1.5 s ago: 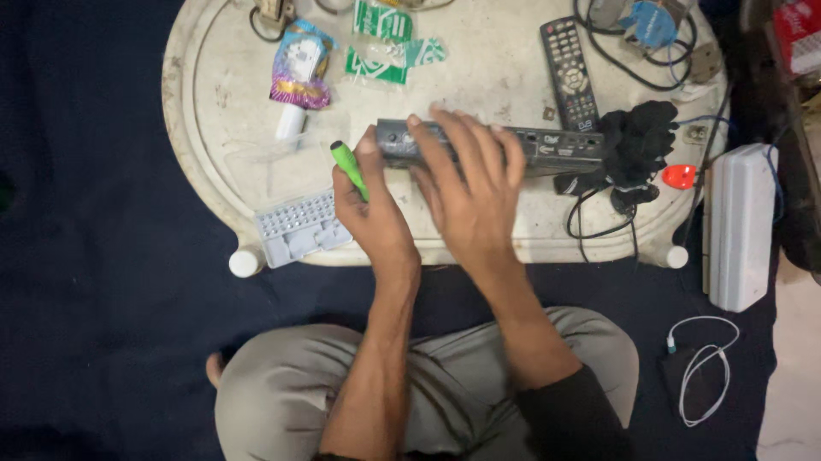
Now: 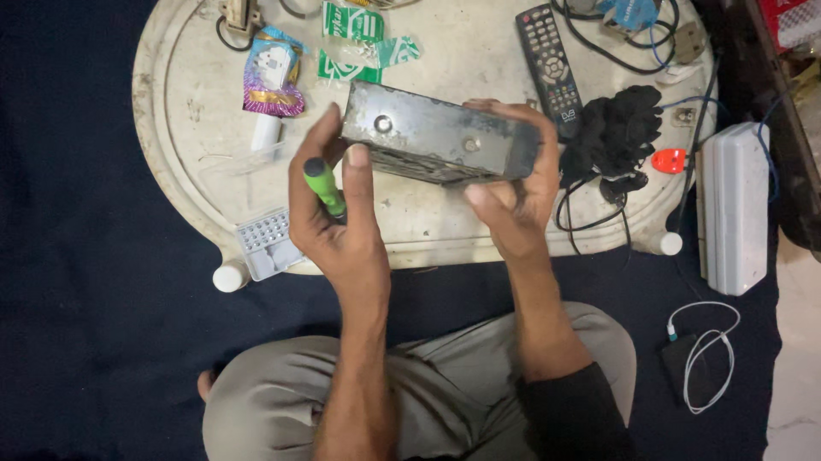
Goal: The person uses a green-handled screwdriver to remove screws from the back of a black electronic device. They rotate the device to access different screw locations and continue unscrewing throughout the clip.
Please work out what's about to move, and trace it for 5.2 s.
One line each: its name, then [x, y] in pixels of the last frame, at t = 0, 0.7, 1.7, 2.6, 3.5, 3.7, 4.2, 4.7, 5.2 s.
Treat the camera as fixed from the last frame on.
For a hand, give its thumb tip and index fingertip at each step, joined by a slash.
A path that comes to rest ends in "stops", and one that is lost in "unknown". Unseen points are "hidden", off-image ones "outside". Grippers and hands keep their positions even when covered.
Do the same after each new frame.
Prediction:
black set-top box: [439, 137] [439, 137] [437, 134] [437, 136] [486, 134] [481, 137] [458, 153] [458, 149] [442, 138]
green-handled screwdriver: [335, 205] [344, 214] [304, 189] [317, 185] [308, 187] [317, 189] [356, 198] [356, 191] [348, 195]
left hand: [357, 155]/[331, 119] [361, 162]/[341, 134] [315, 159]/[310, 125] [294, 150]/[315, 121] [310, 152]/[318, 139] [331, 160]/[333, 152] [385, 179]/[376, 176] [399, 181]/[379, 172] [391, 177]/[374, 174]
right hand: [480, 187]/[500, 119] [523, 183]/[499, 120] [482, 174]/[509, 95] [436, 179]/[457, 145] [539, 115]/[516, 100] [532, 114]/[513, 105] [493, 124]/[477, 128] [519, 127]/[487, 120] [500, 136]/[472, 122]

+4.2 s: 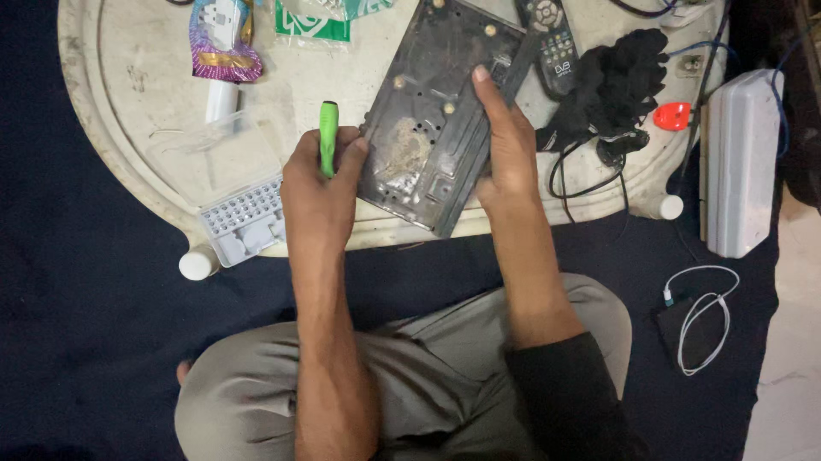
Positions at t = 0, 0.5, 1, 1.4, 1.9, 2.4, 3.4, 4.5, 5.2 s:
black set-top box: [443, 110] [442, 105] [423, 93] [423, 91] [412, 87] [415, 85] [457, 90] [443, 79] [412, 78]
green-handled screwdriver: [327, 166] [327, 158] [317, 164] [316, 161] [363, 218] [400, 202] [330, 189] [314, 171] [400, 183]
left hand: [359, 144]/[349, 139] [375, 145]/[352, 135] [365, 141]/[347, 138] [362, 130]/[348, 129] [396, 227]/[386, 215] [404, 214]/[385, 212] [354, 155]/[353, 148] [352, 126]/[346, 112] [457, 166]/[446, 143]
right hand: [482, 74]/[465, 79] [513, 78]/[475, 70] [490, 89]/[458, 73] [474, 87]/[457, 68] [468, 87]/[452, 74] [468, 85]/[450, 68] [529, 110]/[571, 30] [489, 97]/[534, 21] [474, 126]/[513, 29]

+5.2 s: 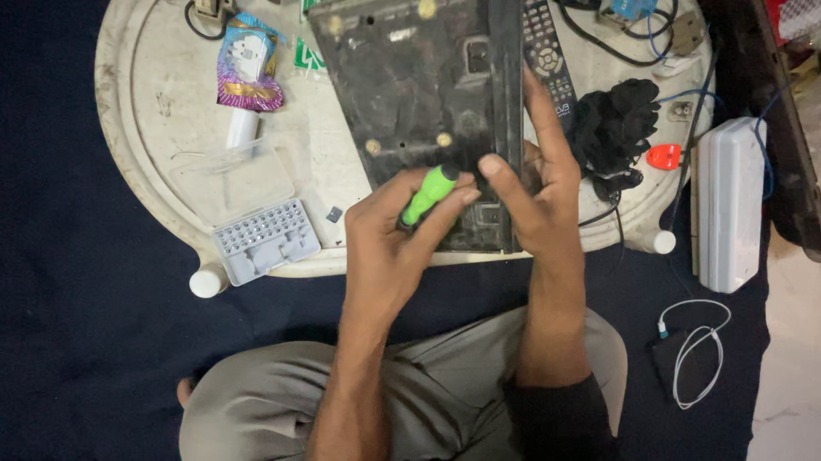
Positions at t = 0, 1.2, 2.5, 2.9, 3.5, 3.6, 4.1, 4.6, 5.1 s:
black set-top box: [430, 115] [445, 124] [435, 126] [427, 126] [423, 127] stops
left hand: [469, 198]/[460, 176] [461, 203]/[457, 201] [469, 200]/[468, 195] [464, 201]/[463, 194] [458, 208]/[449, 191] [456, 208]/[447, 194] [452, 209]/[444, 192] stops
right hand: [485, 161]/[522, 75] [459, 155]/[489, 78] [469, 141]/[470, 82] [459, 141]/[458, 83] [450, 138]/[455, 86] [446, 137]/[451, 84] [452, 137]/[455, 90] [453, 134]/[469, 85] [455, 136]/[468, 87]

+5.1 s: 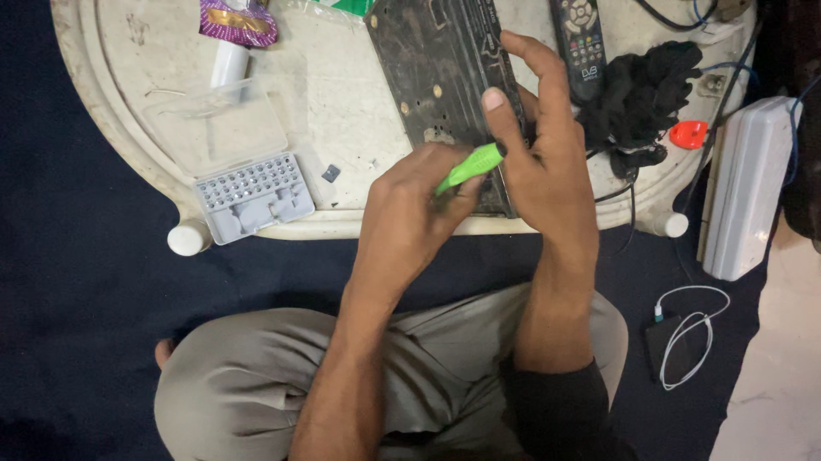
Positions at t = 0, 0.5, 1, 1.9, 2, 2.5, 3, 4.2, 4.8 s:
black set-top box: [449, 85] [452, 87] [447, 84] [454, 80] [455, 77] [469, 71] [467, 76] stops
green-handled screwdriver: [448, 183] [412, 151] [369, 145] [407, 184] [410, 188] [415, 204] [416, 200] stops
left hand: [478, 180]/[474, 156] [436, 142]/[441, 122] [377, 150]/[365, 127] [428, 184]/[396, 173] [435, 186]/[403, 175] [433, 202]/[404, 198] [438, 192]/[411, 191] stops
right hand: [490, 98]/[511, 41] [491, 96]/[510, 46] [496, 87]/[498, 59] [505, 82]/[516, 44] [507, 81]/[517, 43] [523, 78]/[532, 42] [516, 78]/[527, 40] stops

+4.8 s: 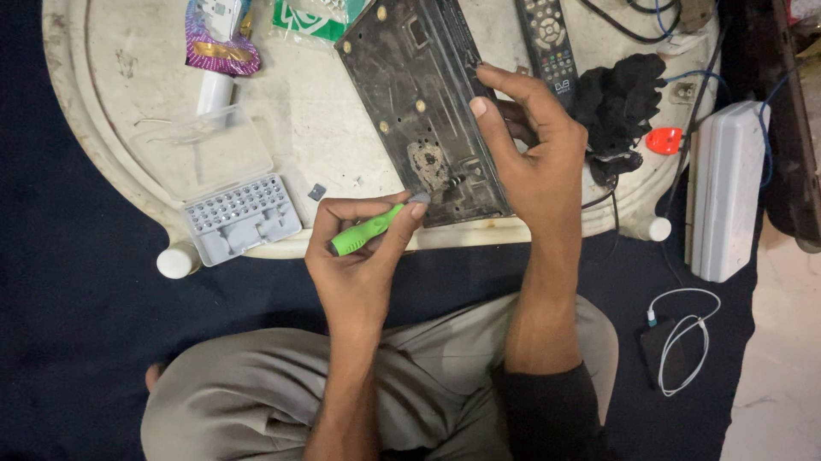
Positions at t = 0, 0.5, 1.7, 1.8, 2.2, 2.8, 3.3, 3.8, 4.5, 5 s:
green-handled screwdriver: [391, 218] [392, 218] [398, 218] [401, 220] [401, 212] [402, 211] [401, 211] [405, 204] stops
left hand: [411, 212]/[385, 209] [414, 213]/[388, 208] [420, 214]/[390, 210] [426, 215]/[397, 209] [432, 208]/[398, 200] [426, 212]/[413, 195] [432, 214]/[416, 196] [410, 203]/[389, 194] [405, 216]/[387, 195] [413, 220]/[401, 193]

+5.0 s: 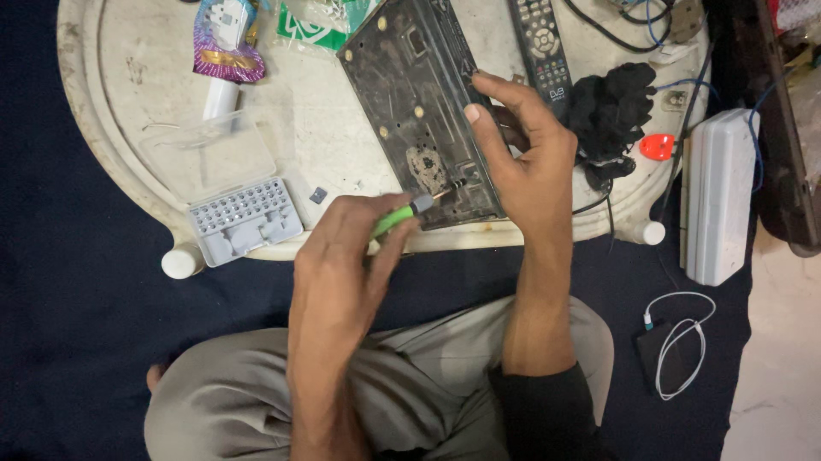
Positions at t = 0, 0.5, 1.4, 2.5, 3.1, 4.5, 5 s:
black set-top box: [426, 108] [424, 108] [420, 107] [416, 111] [413, 113] stops
green-handled screwdriver: [404, 214] [407, 221] [404, 228] [398, 233] [403, 225] [407, 229] [399, 230]
left hand: [410, 225]/[398, 198] [413, 229]/[412, 202] [421, 230]/[404, 217] [411, 219]/[405, 233] [420, 221]/[404, 211] [430, 228]/[407, 216] [421, 235]/[418, 213]
right hand: [472, 113]/[479, 78] [470, 113]/[478, 78] [463, 114]/[471, 79] [459, 116]/[466, 80] [456, 117]/[463, 81] [458, 119]/[466, 81] [450, 119]/[458, 80]

